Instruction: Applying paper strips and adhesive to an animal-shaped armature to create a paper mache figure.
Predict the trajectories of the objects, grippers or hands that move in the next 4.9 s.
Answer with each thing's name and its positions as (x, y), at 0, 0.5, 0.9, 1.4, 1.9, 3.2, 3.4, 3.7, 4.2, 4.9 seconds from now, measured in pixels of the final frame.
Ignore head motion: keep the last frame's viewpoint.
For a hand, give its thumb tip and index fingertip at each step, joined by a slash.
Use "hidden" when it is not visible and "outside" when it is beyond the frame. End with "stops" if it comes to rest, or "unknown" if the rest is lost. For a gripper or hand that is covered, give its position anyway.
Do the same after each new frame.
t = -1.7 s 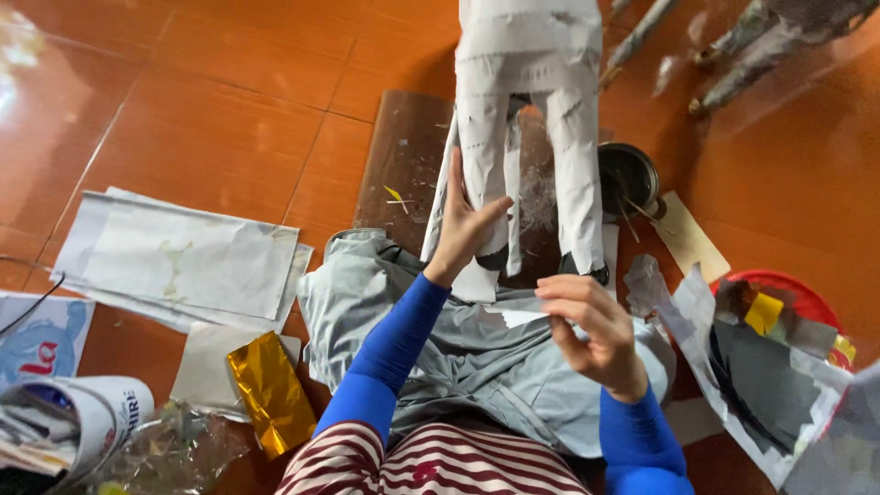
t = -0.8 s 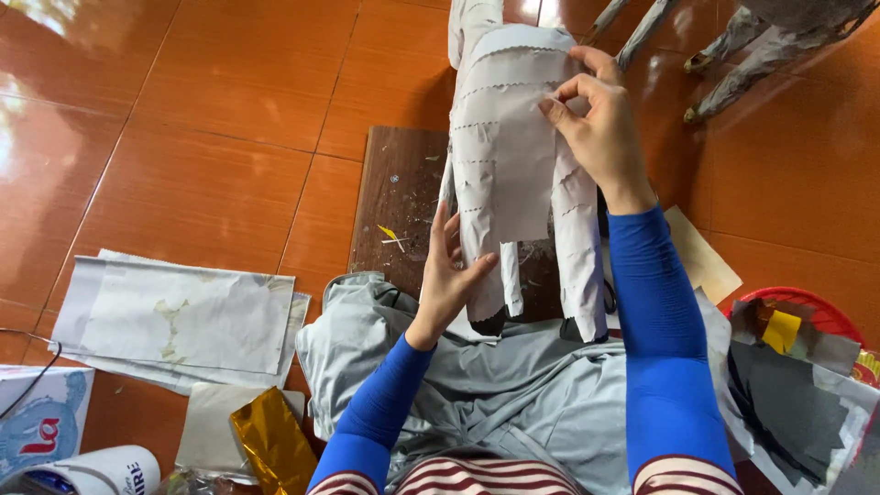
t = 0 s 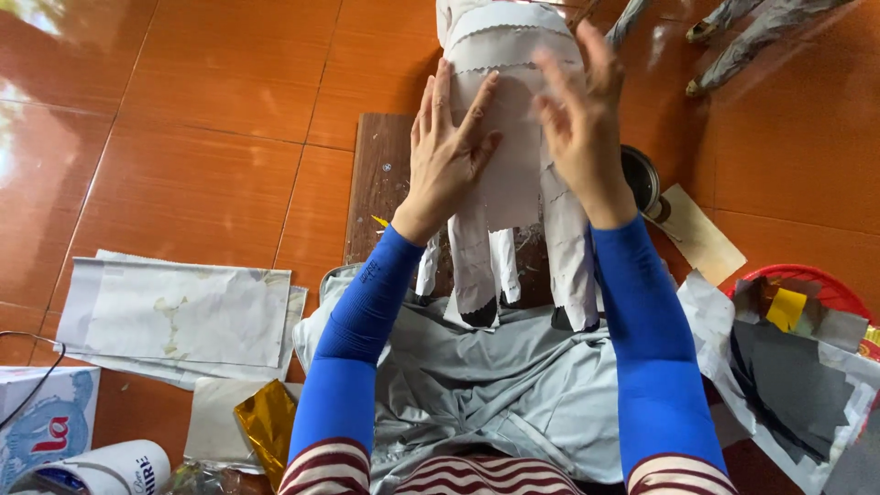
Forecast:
white paper mache horse: (512, 89) (513, 101) (512, 108) (523, 123) (542, 127) (549, 123) (549, 125) (540, 124) (521, 121) (512, 85)
white paper strip: (513, 154) (513, 158) (510, 160) (524, 146) (546, 149) (549, 137) (546, 135) (531, 135) (509, 135) (522, 112)
left hand: (499, 132)/(492, 75) (497, 136)/(482, 75) (481, 160)/(427, 109) (466, 165)/(471, 141) (485, 188)/(484, 161) (496, 187)/(493, 161) (494, 188)/(494, 165) (486, 189)/(487, 169) (469, 192)/(472, 169) (504, 153)/(507, 136)
right hand: (534, 94)/(546, 59) (516, 136)/(534, 76) (524, 185)/(559, 107) (489, 268)/(500, 229) (542, 220)/(528, 186) (533, 201)/(539, 170) (529, 182)/(532, 164) (527, 176)/(524, 167) (493, 193)/(483, 193) (516, 155)/(549, 140)

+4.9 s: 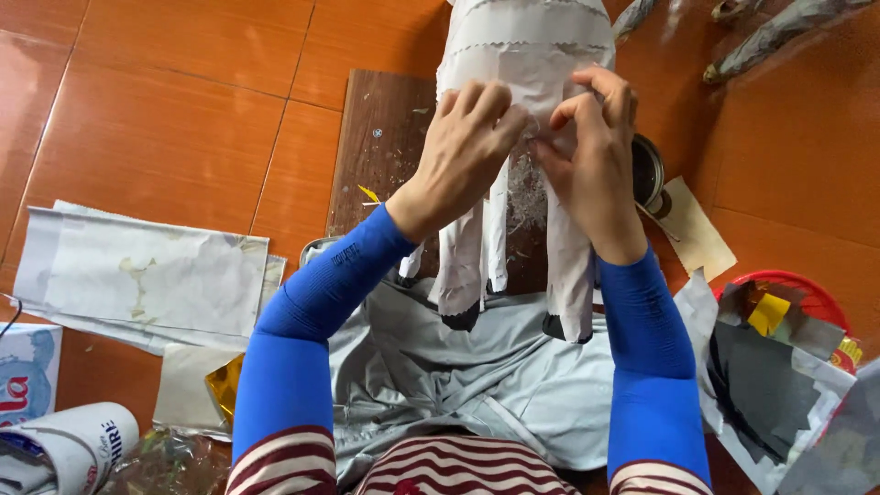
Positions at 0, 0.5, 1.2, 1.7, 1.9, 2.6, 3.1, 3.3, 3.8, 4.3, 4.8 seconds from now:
white paper mache horse: (528, 62) (532, 67) (535, 75) (531, 91) (538, 97) (531, 89) (534, 66) (536, 66) (542, 56) (584, 118) (530, 143)
white paper strip: (533, 94) (536, 95) (528, 107) (526, 111) (526, 111) (529, 103) (534, 88) (534, 88) (534, 88) hidden hidden
left hand: (510, 138)/(516, 120) (504, 137)/(510, 120) (513, 147)/(524, 72) (472, 220)/(439, 160) (475, 225)/(470, 180) (467, 218)/(468, 177) (455, 203)/(457, 162) (425, 208)/(417, 184) (454, 250)/(442, 230) (400, 207)/(382, 191) (405, 225)/(393, 209)
right hand: (523, 142)/(560, 129) (541, 135)/(568, 125) (542, 140)/(556, 80) (553, 180)/(568, 150) (529, 184)/(521, 175) (508, 159)/(507, 156) (512, 169)/(500, 169) (511, 249)/(477, 234) (458, 289)/(476, 234) (539, 225)/(566, 198) (526, 224)/(534, 213)

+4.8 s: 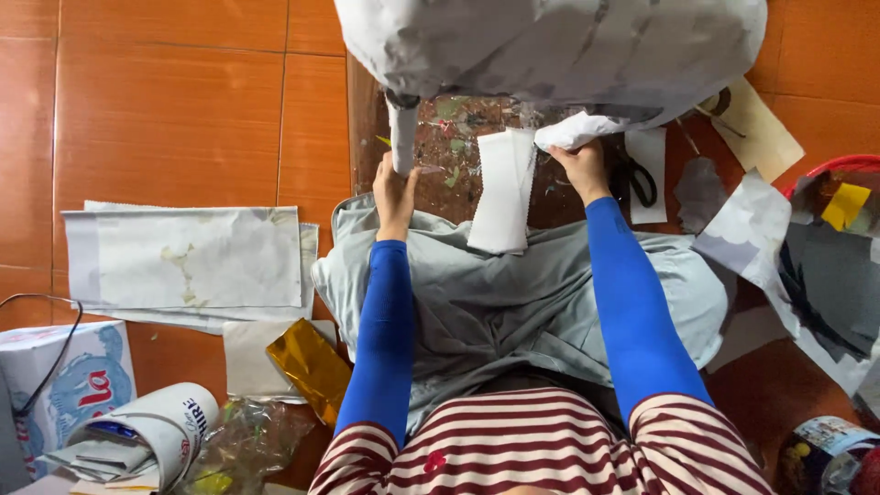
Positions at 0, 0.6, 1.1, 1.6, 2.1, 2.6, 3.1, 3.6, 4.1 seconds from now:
white paper mache horse: (550, 48) (543, 44) (529, 43) (493, 20) (515, 23) (531, 38) (506, 71) (499, 72) (528, 33)
left hand: (417, 170)/(400, 154) (418, 165)/(400, 156) (411, 164)/(394, 154) (390, 175)/(374, 164) (391, 174)/(374, 165) (399, 183)/(364, 160) (386, 139)/(341, 98) (393, 129)/(346, 103) (362, 191)/(338, 176)
right hand: (550, 147)/(559, 133) (560, 145)/(570, 123) (556, 159)/(556, 125) (527, 79)/(524, 46) (539, 132)/(543, 116) (528, 223)/(541, 198) (526, 223)/(536, 202) (526, 225)/(535, 203) (438, 151)/(434, 127)

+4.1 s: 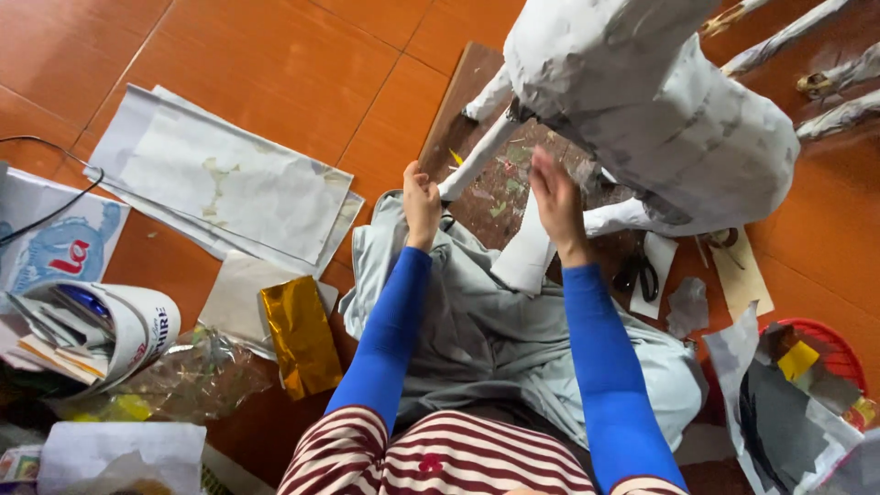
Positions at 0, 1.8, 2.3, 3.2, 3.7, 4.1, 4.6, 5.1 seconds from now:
white paper mache horse: (646, 117) hidden hidden outside stops
left hand: (428, 186)/(414, 164) (564, 267)/(554, 265) (567, 268)/(558, 269) (571, 268)/(563, 265) (393, 224)/(440, 168) (436, 207)/(465, 170) (633, 223)/(627, 184) (650, 255)/(643, 207)

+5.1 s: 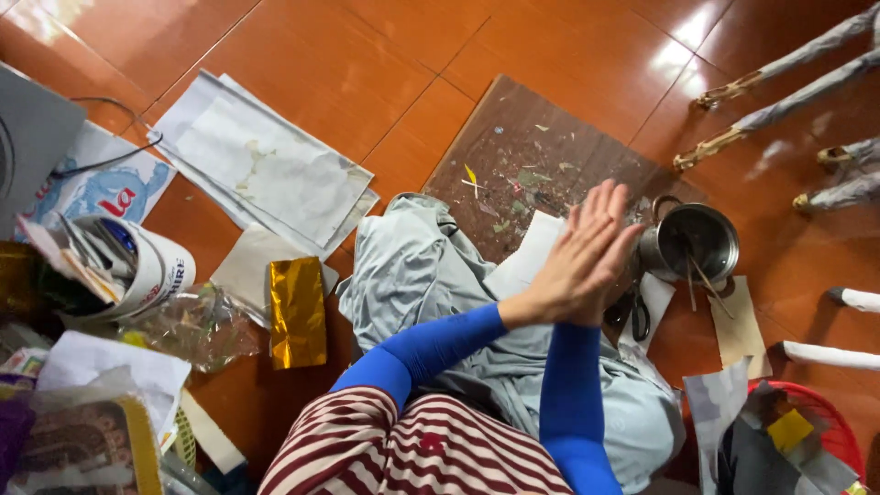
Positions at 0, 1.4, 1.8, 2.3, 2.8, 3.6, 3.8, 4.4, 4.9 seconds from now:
partly papered bamboo horse frame: (818, 103) outside (836, 17) (737, 148) (688, 199) (700, 192) (702, 181) (687, 156) (745, 129)
left hand: (604, 258)/(605, 211) (532, 269)/(522, 223) (537, 279)/(525, 231) (528, 206)/(510, 163) (517, 210)/(514, 177) (516, 201)/(507, 166) (513, 199)/(508, 163) (507, 194)/(504, 171) (489, 115)/(476, 87)
right hand: (608, 238)/(586, 199) outside (845, 15)/outside (583, 119)/(606, 108) (586, 304)/(591, 305) (613, 274)/(664, 273) (616, 272)/(660, 268) (612, 262)/(650, 257) (598, 240)/(638, 227)

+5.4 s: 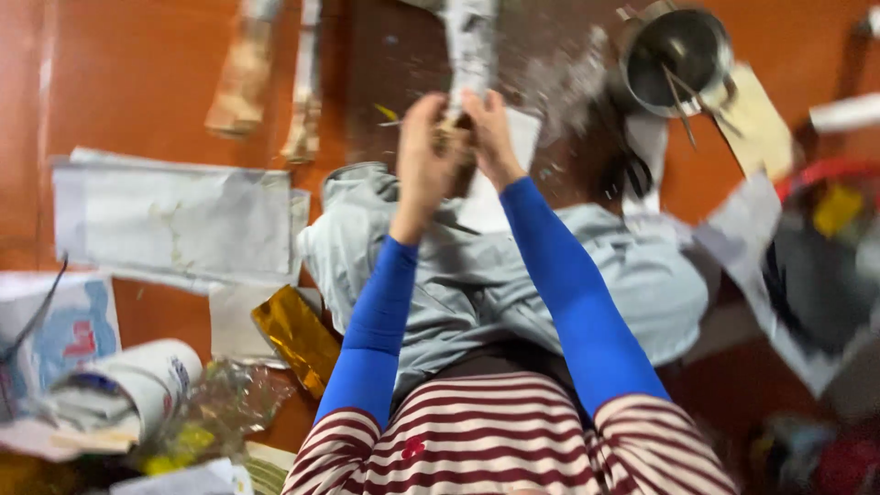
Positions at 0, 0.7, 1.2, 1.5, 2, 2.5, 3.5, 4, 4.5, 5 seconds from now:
partly papered bamboo horse frame: (461, 41) (342, 0) stops
black paper sheet: (822, 289) (822, 289) (784, 244) (782, 248) (824, 215) (730, 216) (430, 189) (482, 290) (494, 244) (453, 232)
black paper sheet: hidden hidden hidden hidden hidden (777, 192) (622, 189) (614, 164) (511, 254) (827, 222)
left hand: (458, 134)/(435, 98) (445, 167)/(463, 172) (542, 375)/(551, 368) (570, 382)/(586, 372) outside/(588, 489) (522, 393)/(572, 359) (371, 178)/(395, 176) (499, 259)/(512, 251) (493, 230)/(493, 220) (427, 205)/(404, 168)
right hand: (466, 95)/(469, 89) (613, 215)/(619, 198) (743, 262)/(753, 264) (800, 260)/(810, 262) (842, 243)/(856, 233) (759, 205)/(760, 203) (717, 207)/(706, 193) (608, 211)/(617, 203) (537, 262)/(535, 205) (818, 259)/(863, 247)

